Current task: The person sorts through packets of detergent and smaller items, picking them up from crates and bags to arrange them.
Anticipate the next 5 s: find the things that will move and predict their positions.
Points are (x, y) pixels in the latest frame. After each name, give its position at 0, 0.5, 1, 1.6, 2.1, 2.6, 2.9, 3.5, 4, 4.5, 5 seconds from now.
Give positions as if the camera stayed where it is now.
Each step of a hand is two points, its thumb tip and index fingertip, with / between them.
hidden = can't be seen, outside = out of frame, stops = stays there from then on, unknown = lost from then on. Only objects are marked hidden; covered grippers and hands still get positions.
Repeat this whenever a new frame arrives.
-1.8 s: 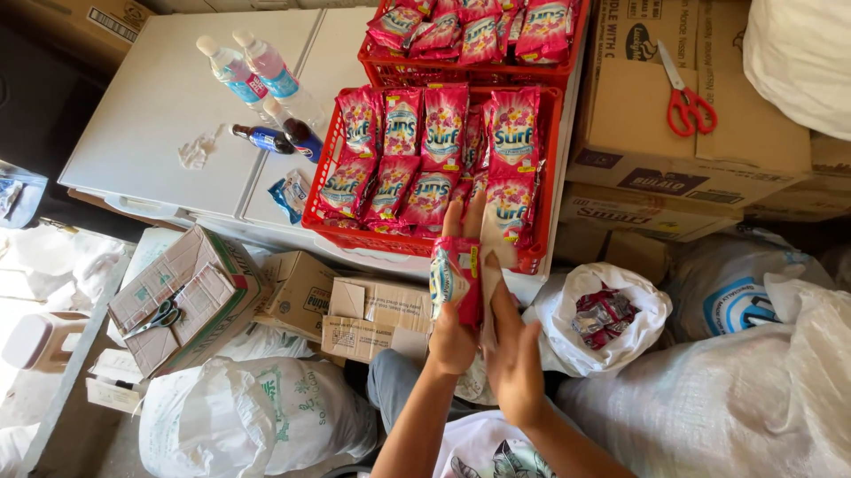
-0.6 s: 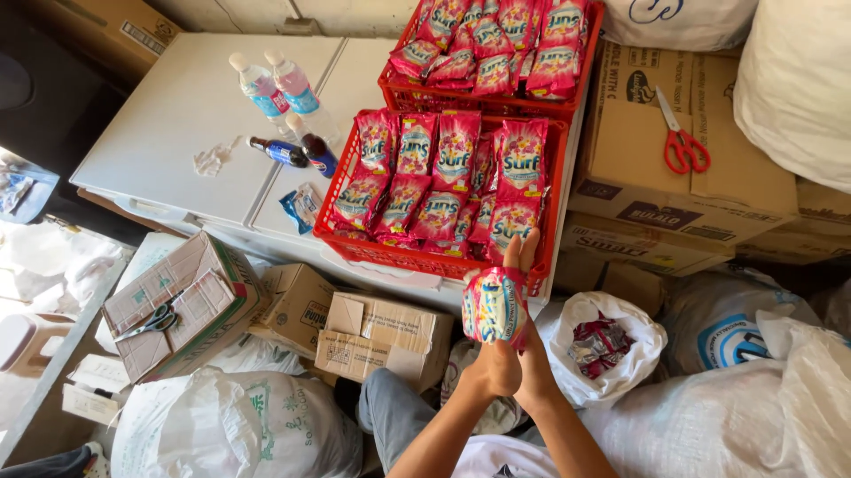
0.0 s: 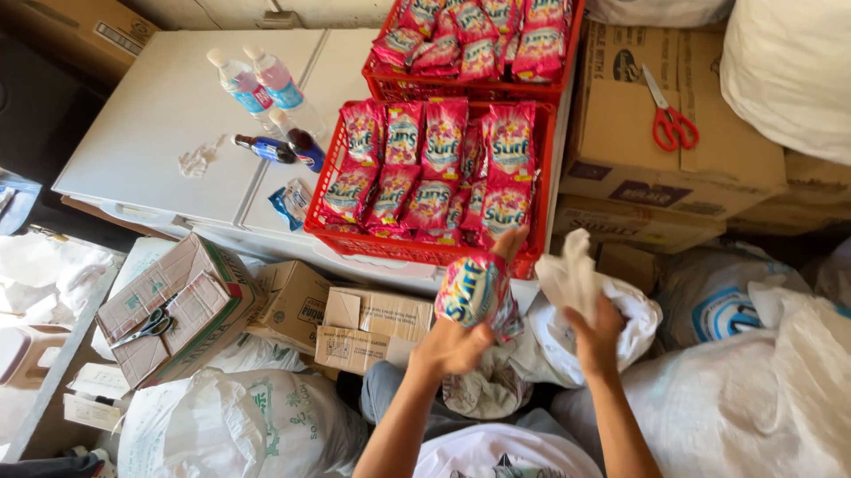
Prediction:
pink Surf detergent sachet strip: (476, 295) (442, 270) (505, 310) (523, 295) (514, 317) (503, 346) (508, 328) (496, 301) (501, 289) (514, 289) (523, 293)
cream wiping cloth: (569, 276) (536, 310) (557, 305) (606, 295) (523, 280) (539, 317) (570, 317) (537, 285) (527, 294) (536, 310) (544, 281)
left hand: (510, 318)/(522, 259) (332, 276)/(424, 250) (487, 304)/(535, 283) (453, 311)/(539, 244) (531, 364)/(548, 260) (484, 459)/(552, 307) (496, 453)/(543, 283) (427, 405)/(524, 256) (437, 392)/(531, 246) (432, 379)/(535, 246) (479, 374)/(551, 255)
right hand: (567, 311)/(573, 288) (506, 313)/(507, 312) (527, 312)/(536, 315) (623, 305)/(619, 303) (569, 354)/(539, 339) (598, 399)/(550, 315) (554, 452)/(564, 327) (518, 370)/(510, 303) (523, 327)/(499, 298) (533, 324)/(506, 301) (571, 332)/(529, 279)

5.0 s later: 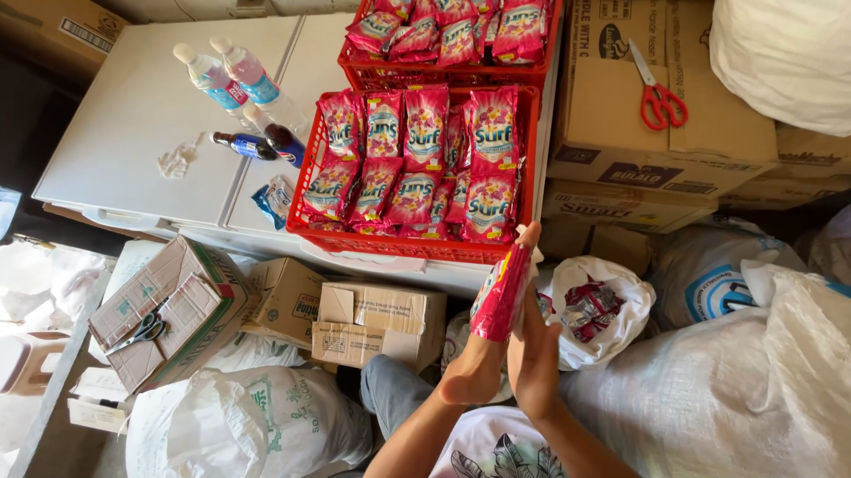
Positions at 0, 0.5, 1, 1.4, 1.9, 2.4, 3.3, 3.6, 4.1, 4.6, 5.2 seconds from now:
pink Surf detergent sachet strip: (501, 292) (498, 290) (487, 265) (502, 298) (494, 275) (485, 277) (455, 276) (466, 270) (450, 282) (335, 331) outside
cream wiping cloth: (529, 272) (553, 275) (578, 278) (564, 297) (623, 269) (527, 317) (609, 291) (514, 329) (496, 357) (416, 292) outside
left hand: (456, 380)/(530, 249) (386, 354)/(516, 233) (378, 283)/(435, 225) (408, 260)/(491, 242) (386, 257)/(474, 192) (412, 262)/(464, 203) (369, 240)/(419, 192) (381, 249)/(420, 196) (358, 261)/(411, 205) (292, 363)/(307, 284) outside
right hand: (557, 324)/(514, 270) (505, 316)/(501, 273) (542, 271)/(536, 271) (530, 299)/(531, 300) (654, 309)/(634, 276) (563, 286)/(522, 260) (613, 253)/(593, 253) (550, 299)/(506, 293) (494, 337)/(488, 324) (433, 335)/(417, 316) outside

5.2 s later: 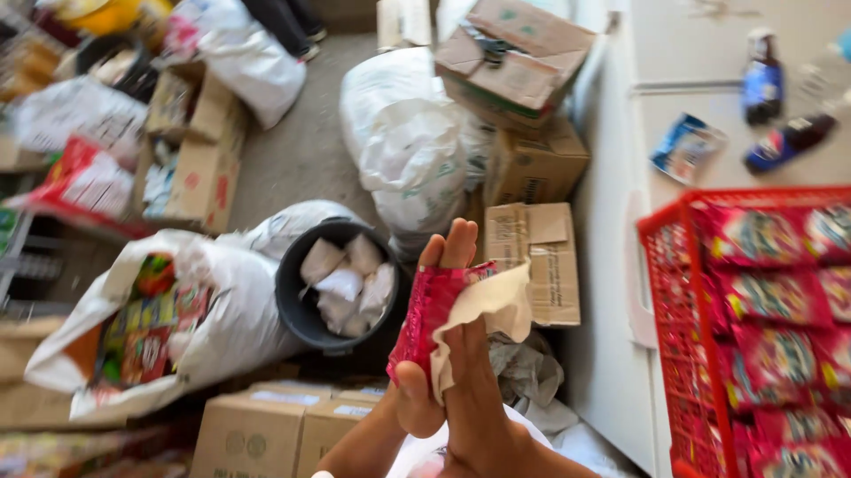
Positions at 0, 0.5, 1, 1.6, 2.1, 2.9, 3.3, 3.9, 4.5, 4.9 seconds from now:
pink Surf detergent sachet strip: (425, 319) (158, 415) (278, 348) (419, 258) (549, 282) (665, 353) (724, 410) outside (793, 440) (732, 398)
cream wiping cloth: (489, 305) (271, 340) (281, 292) (507, 266) (618, 303) (586, 386) (694, 464) outside outside outside
left hand: (409, 368)/(440, 240) outside/(154, 333) (274, 372)/(300, 315) (388, 277)/(457, 190) (522, 286)/(595, 224) (613, 251)/(734, 294) (642, 368)/(668, 397) (745, 474)/(842, 436) (726, 449)/outside (675, 382)/(703, 422)
right hand: (417, 431)/(449, 338) outside/(256, 367) (293, 387)/(280, 321) (417, 378)/(444, 288) (512, 383)/(544, 302) (660, 416)/(638, 364) (766, 449)/(797, 446) outside outside/(725, 450) (602, 475)/(709, 424)

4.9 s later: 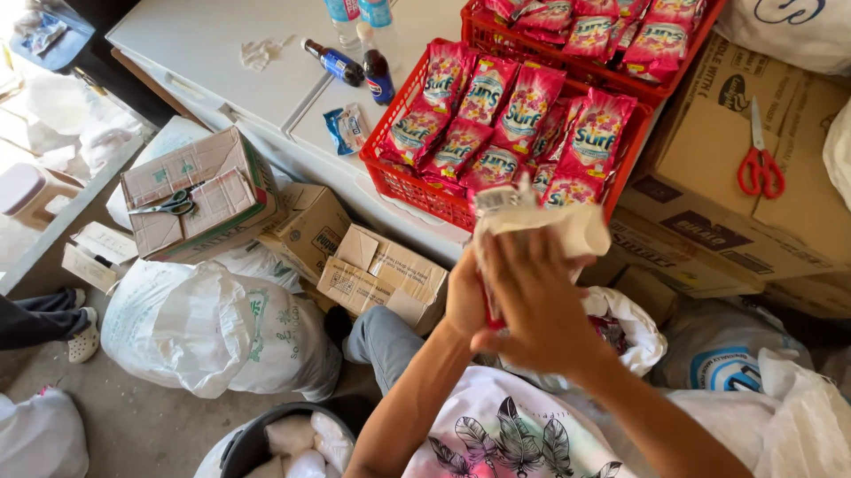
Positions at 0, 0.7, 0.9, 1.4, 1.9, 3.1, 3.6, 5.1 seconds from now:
pink Surf detergent sachet strip: (497, 212) (466, 199) (474, 270) (476, 264) (464, 218) (474, 225) (508, 275) (488, 236)
cream wiping cloth: (548, 228) (470, 230) (508, 207) (513, 199) (486, 261) (529, 289) (551, 273) (550, 250)
left hand: (473, 240)/(506, 240) (451, 219)/(493, 208) (453, 219)/(499, 205) (470, 227)/(515, 229) (456, 221)/(493, 186) (458, 140)/(495, 151) (490, 222)/(512, 226) (457, 235)/(512, 225)
right hand: (471, 343)/(484, 244) (437, 358)/(438, 260) (449, 295)/(466, 218) (449, 316)/(471, 216) (445, 368)/(457, 281) (488, 303)/(502, 307) (511, 269)/(514, 249) (492, 346)/(514, 252)

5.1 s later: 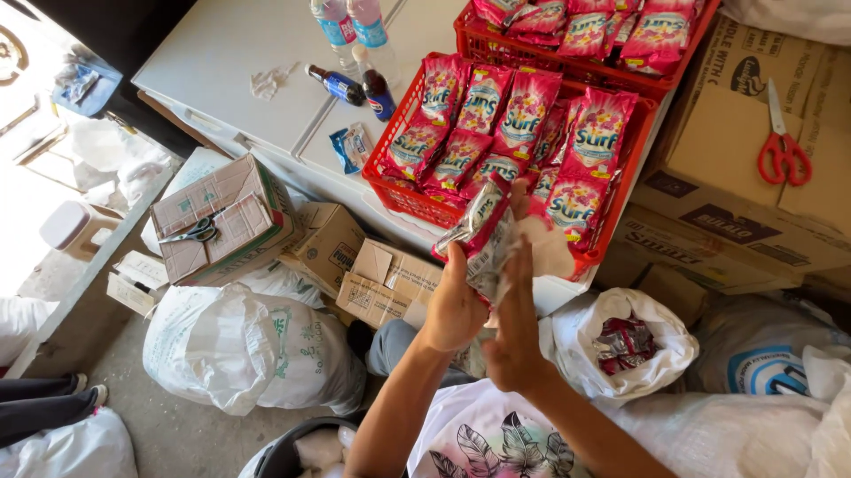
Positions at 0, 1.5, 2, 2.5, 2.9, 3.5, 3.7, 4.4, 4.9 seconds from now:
pink Surf detergent sachet strip: (481, 239) (506, 229) (507, 228) (482, 208) (529, 262) (522, 230) (518, 221) (559, 236) (541, 228)
cream wiping cloth: (543, 250) (579, 248) (571, 242) (567, 257) (587, 259) (592, 220) (539, 256) (568, 267) (543, 261)
left hand: (448, 240)/(505, 225) (494, 254)/(525, 229) (492, 246)/(528, 181) (385, 177)/(467, 126) (509, 233)/(566, 196) (453, 271)/(553, 178) (411, 257)/(550, 149) (485, 296)/(583, 229) (465, 295)/(584, 171)
right hand: (487, 352)/(507, 254) (515, 345)/(519, 255) (526, 322)/(542, 236) (536, 260)/(541, 261) (571, 259)/(568, 251) (544, 296)/(567, 195) (528, 293)/(508, 222) (559, 290)/(530, 238) (549, 276)/(517, 247)

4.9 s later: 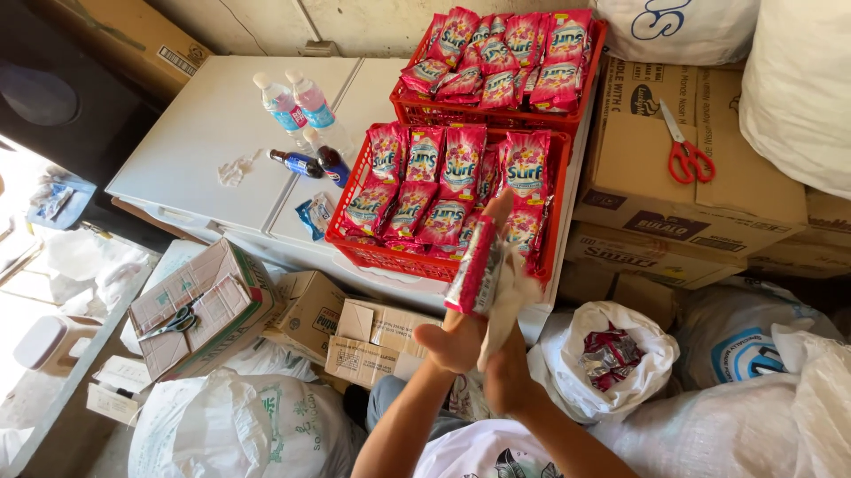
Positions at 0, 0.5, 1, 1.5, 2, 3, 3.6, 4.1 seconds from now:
pink Surf detergent sachet strip: (473, 268) (483, 259) (503, 280) (501, 272) (448, 252) (464, 298) (485, 295) (496, 300)
cream wiping cloth: (509, 299) (514, 285) (556, 281) (534, 291) (527, 299) (616, 275) (519, 338) (533, 326)
left hand: (415, 338)/(503, 215) (441, 321)/(514, 197) (519, 350)/(549, 220) (531, 223)/(547, 189) (311, 283)/(429, 152) (383, 283)/(471, 217) (419, 330)/(496, 218) (424, 367)/(505, 222)
right hand: (516, 311)/(484, 289) (533, 310)/(486, 284) (570, 350)/(525, 287) (545, 350)/(503, 294) (485, 324)/(501, 281) (661, 277)/(664, 264) (539, 362)/(478, 339) (524, 324)/(499, 294)

